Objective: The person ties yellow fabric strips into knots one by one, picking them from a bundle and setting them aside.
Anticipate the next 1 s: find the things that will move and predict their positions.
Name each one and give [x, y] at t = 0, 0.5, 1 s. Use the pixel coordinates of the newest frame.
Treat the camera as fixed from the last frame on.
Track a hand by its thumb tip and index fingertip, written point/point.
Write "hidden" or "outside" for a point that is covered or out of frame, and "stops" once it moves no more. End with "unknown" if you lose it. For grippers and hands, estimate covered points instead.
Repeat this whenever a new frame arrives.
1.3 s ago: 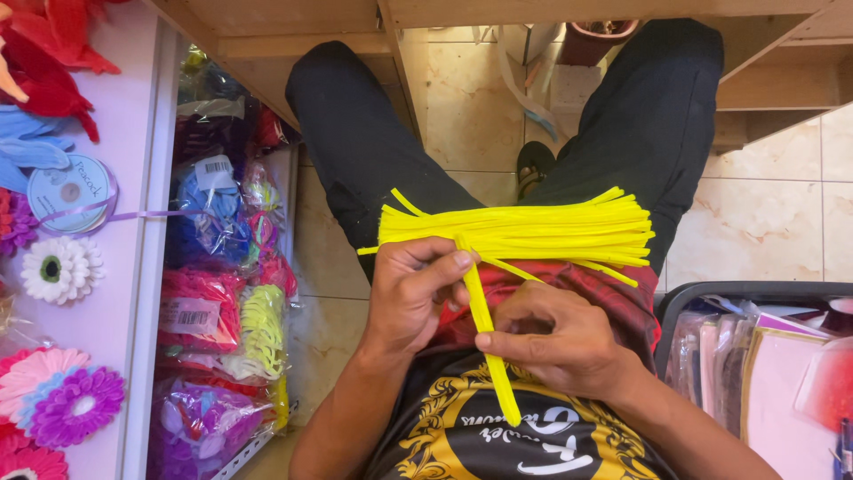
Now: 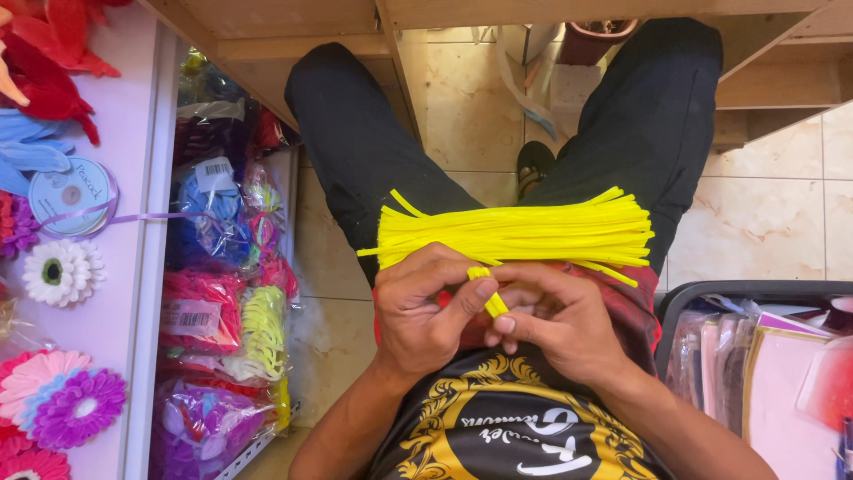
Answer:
left hand: [494, 278]/[490, 283] [482, 266]/[481, 268] [471, 261]/[473, 262]
right hand: [493, 323]/[485, 286] [487, 317]/[481, 308] [513, 301]/[509, 299]

